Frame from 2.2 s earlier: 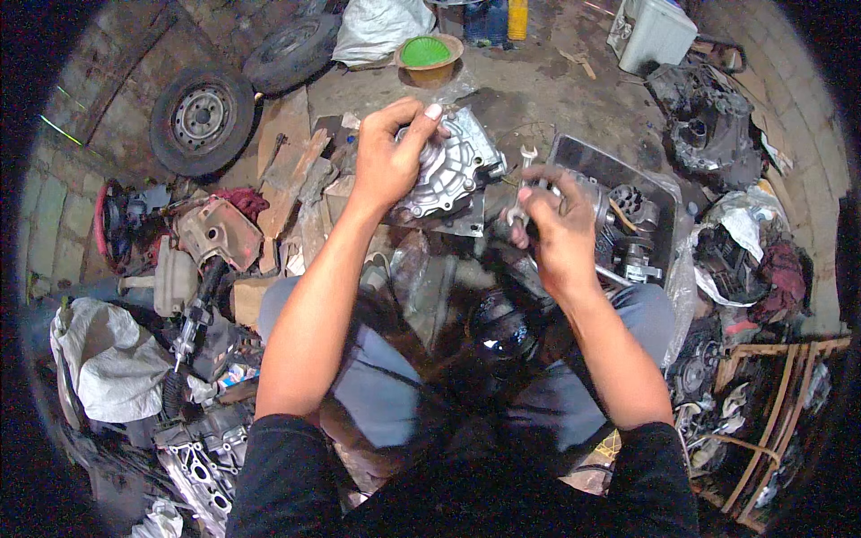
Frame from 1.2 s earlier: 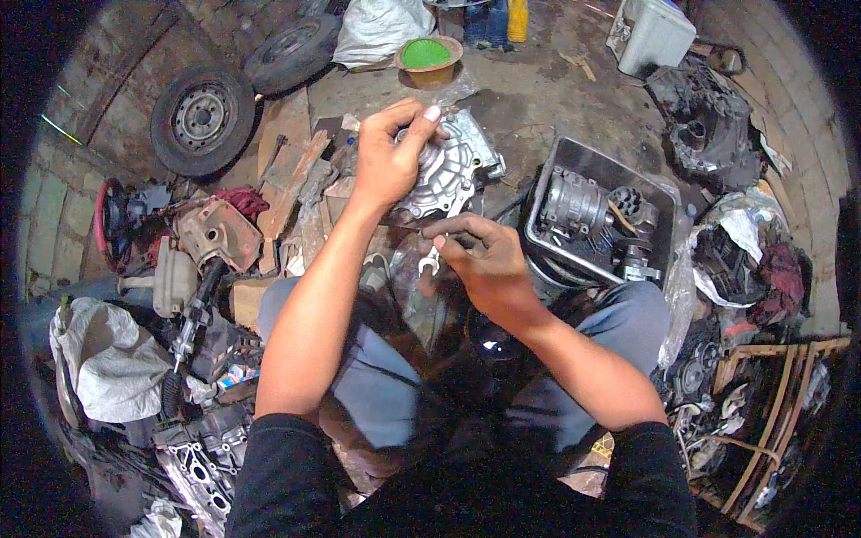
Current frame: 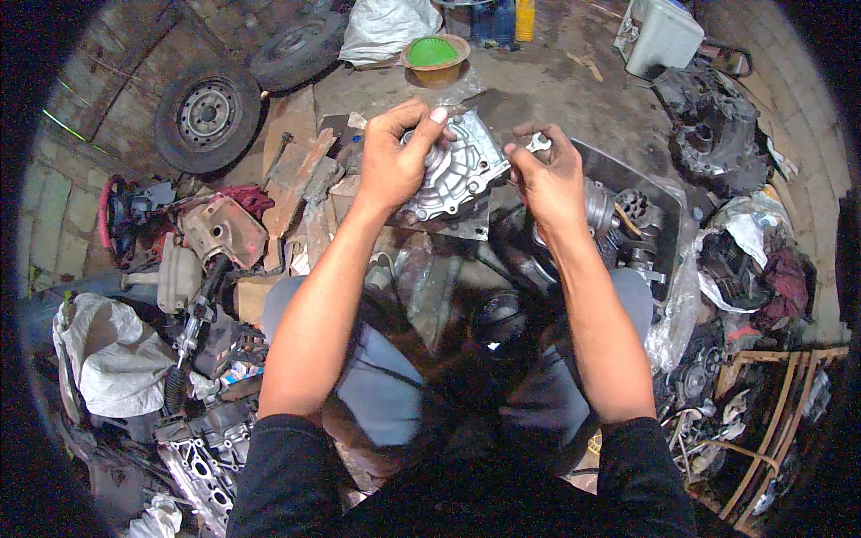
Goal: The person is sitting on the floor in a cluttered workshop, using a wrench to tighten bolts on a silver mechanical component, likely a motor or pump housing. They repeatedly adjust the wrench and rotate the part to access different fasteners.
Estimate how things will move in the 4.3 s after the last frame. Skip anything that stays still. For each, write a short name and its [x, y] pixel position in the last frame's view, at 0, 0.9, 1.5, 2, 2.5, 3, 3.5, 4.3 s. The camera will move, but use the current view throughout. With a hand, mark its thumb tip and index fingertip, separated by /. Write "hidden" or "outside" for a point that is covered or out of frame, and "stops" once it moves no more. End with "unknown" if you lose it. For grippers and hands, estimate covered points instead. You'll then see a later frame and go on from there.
silver open-end wrench: [518, 152] [514, 208] [482, 233] [477, 233] [485, 229] [525, 166] [579, 146] [520, 204]
left hand: [442, 114]/[443, 137] [445, 112]/[445, 135] [448, 113]/[445, 137] [448, 113]/[445, 136] [449, 113]/[446, 135] [443, 113]/[449, 136] [474, 194]/[472, 174] [447, 196]/[456, 172]
right hand: [509, 152]/[515, 135] [525, 218]/[509, 215] [469, 284]/[482, 231] [460, 286]/[475, 228] [483, 274]/[482, 232] [544, 178]/[533, 164] [606, 157]/[595, 152] [545, 205]/[531, 202]

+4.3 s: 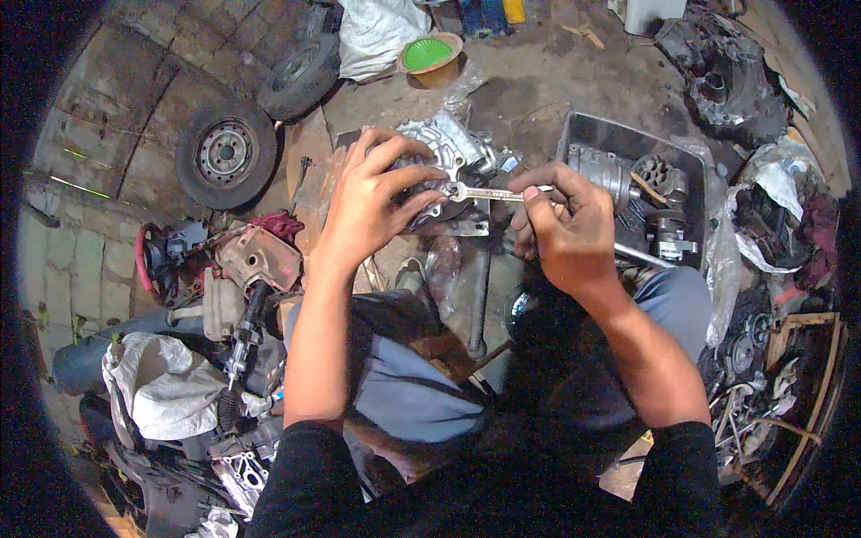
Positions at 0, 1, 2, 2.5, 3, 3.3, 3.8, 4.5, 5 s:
silver open-end wrench: [503, 195] [488, 161] [497, 148] [493, 169] [462, 147] [499, 136] [499, 165] [487, 154] [472, 130]
left hand: [434, 198]/[436, 174] [440, 187]/[439, 155] [389, 133]/[420, 140] [395, 133]/[421, 139] [382, 127]/[407, 117] [380, 129]/[410, 120] [386, 130]/[415, 131] [388, 133]/[417, 137] [386, 124]/[415, 130]
right hand: [530, 191]/[515, 191] [501, 144]/[498, 132] [522, 125]/[519, 113] [516, 148]/[505, 146] [468, 108]/[461, 98] [519, 101]/[512, 94] [525, 137]/[515, 130] [498, 126]/[491, 116] [478, 97]/[479, 83]

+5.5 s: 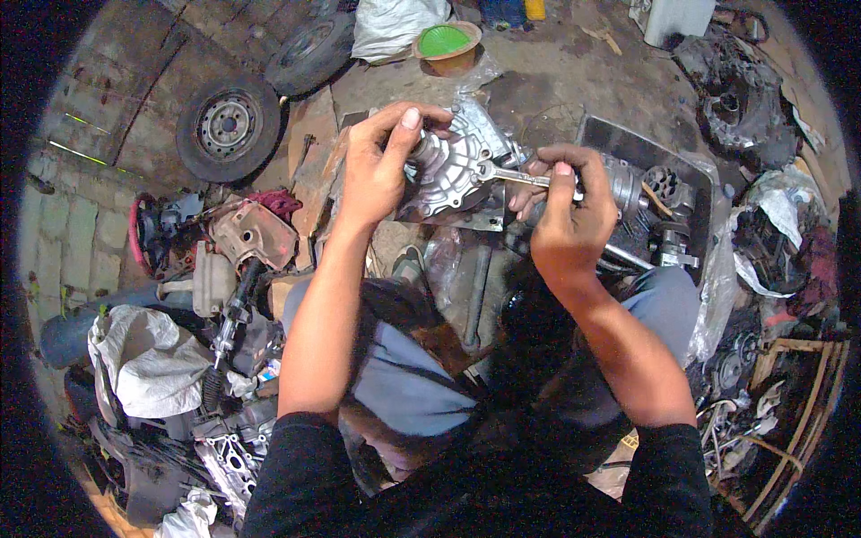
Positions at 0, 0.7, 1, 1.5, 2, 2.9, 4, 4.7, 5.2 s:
silver open-end wrench: [529, 179] [503, 215] [528, 204] [518, 202] [530, 172] [601, 141] [610, 164] [612, 166] [639, 205]
small dark bolt: hidden hidden hidden hidden hidden hidden [492, 184] [496, 172] [511, 161]
left hand: [419, 111]/[442, 121] [435, 109]/[454, 118] [447, 114]/[456, 118] [448, 114]/[460, 119] [444, 118]/[458, 121] [456, 182]/[467, 157] [476, 190]/[473, 160] [491, 184]/[494, 158] [493, 159]/[485, 145]
right hand: [560, 162]/[541, 152] [513, 222]/[512, 217] [546, 215]/[534, 216] [533, 205]/[525, 220] [534, 154]/[544, 144] [602, 102]/[607, 99] [621, 119]/[625, 116] [622, 123]/[627, 121] [655, 163]/[661, 160]

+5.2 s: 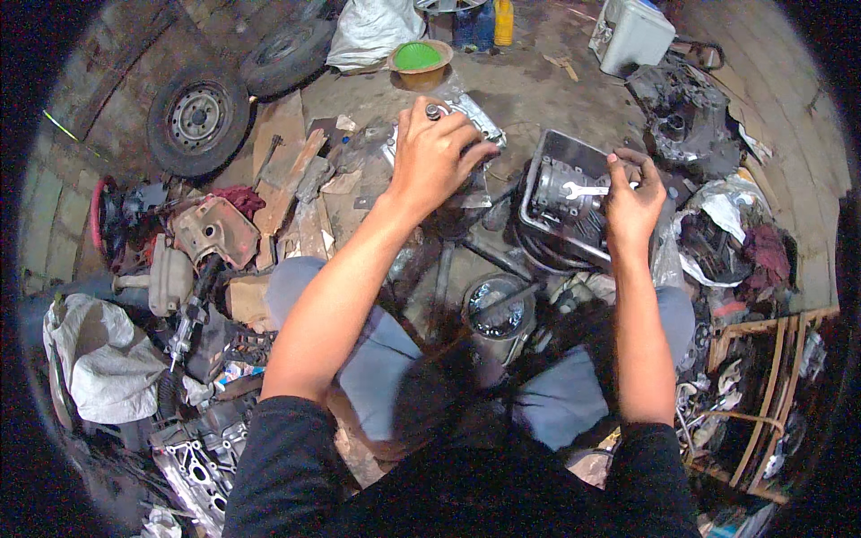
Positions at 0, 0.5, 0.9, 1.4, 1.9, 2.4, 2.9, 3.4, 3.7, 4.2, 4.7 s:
silver open-end wrench: [599, 191] [654, 238] [580, 265] [542, 308] [536, 283] [541, 237] [497, 230] [456, 228] [444, 221] [477, 199] [483, 214]
small dark bolt: [496, 151] [490, 132] [495, 273] [484, 298] hidden hidden hidden hidden hidden hidden hidden
left hand: [482, 148]/[476, 136] [481, 135]/[480, 125] [493, 274]/[491, 268] [479, 296]/[482, 291] [485, 283]/[486, 280] [387, 88]/[400, 94] [461, 144]/[466, 117] [475, 132]/[462, 113] stops
right hand: [611, 157]/[616, 155] [670, 206]/[672, 203] [593, 248]/[594, 243] [552, 291]/[555, 286] [546, 281]/[546, 287] [562, 243]/[540, 241] [498, 233]/[486, 229] [459, 245]/[458, 240] [431, 246]/[440, 221] [485, 199]/[477, 214] [485, 218]/[479, 236]

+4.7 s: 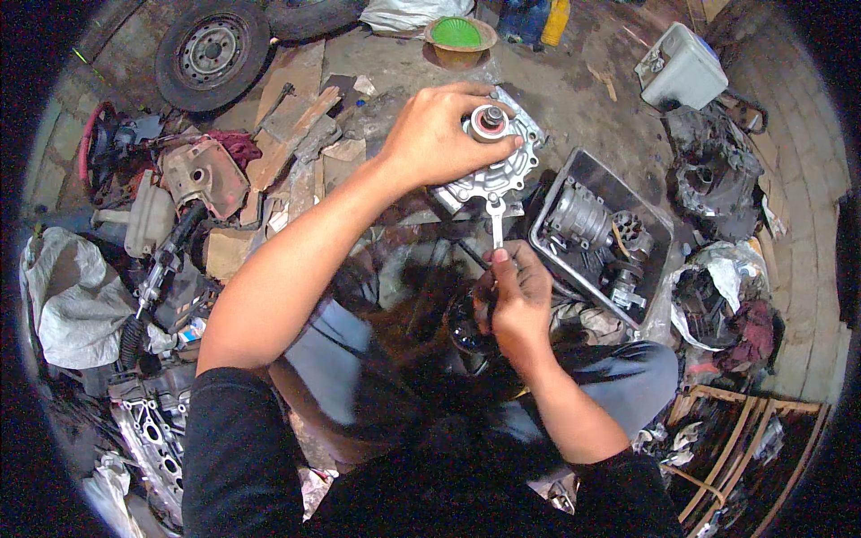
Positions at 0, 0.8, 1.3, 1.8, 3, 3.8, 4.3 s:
silver open-end wrench: [498, 239] [543, 181] [506, 254] [485, 241] [527, 218] [576, 160] [491, 249]
left hand: [514, 146]/[505, 112] [511, 151]/[509, 116] [488, 184]/[516, 120] [472, 184]/[512, 122] [478, 190]/[510, 125] [477, 191]/[513, 125] [477, 182]/[510, 122]
right hand: [500, 245]/[487, 261] [543, 184]/[551, 185] [503, 263]/[494, 265] [482, 238]/[475, 238] [536, 219]/[536, 249] [589, 169]/[581, 166] [482, 266]/[477, 265]

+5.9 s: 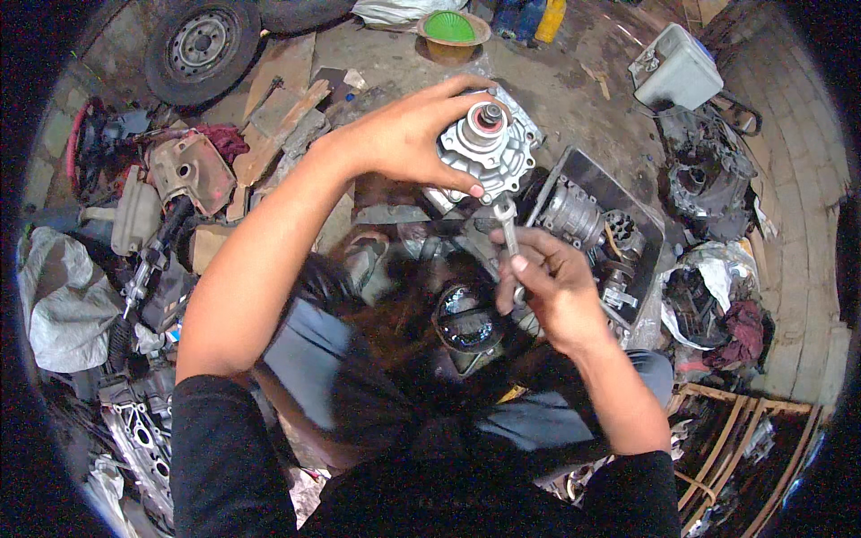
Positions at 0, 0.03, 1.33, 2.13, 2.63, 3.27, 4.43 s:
silver open-end wrench: [511, 247] [506, 249] [467, 229] [533, 188] [554, 181] [475, 259] [427, 209]
left hand: [468, 189]/[505, 117] [469, 190]/[506, 118] [466, 179]/[503, 121] [472, 180]/[505, 120] [475, 172]/[505, 121] [480, 158]/[503, 120] [480, 158]/[502, 119]
right hand: [511, 255]/[497, 238] [504, 261]/[490, 244] [454, 253]/[445, 237] [531, 180]/[539, 177] [577, 174]/[572, 177] [464, 267]/[459, 262] [447, 197]/[433, 215]

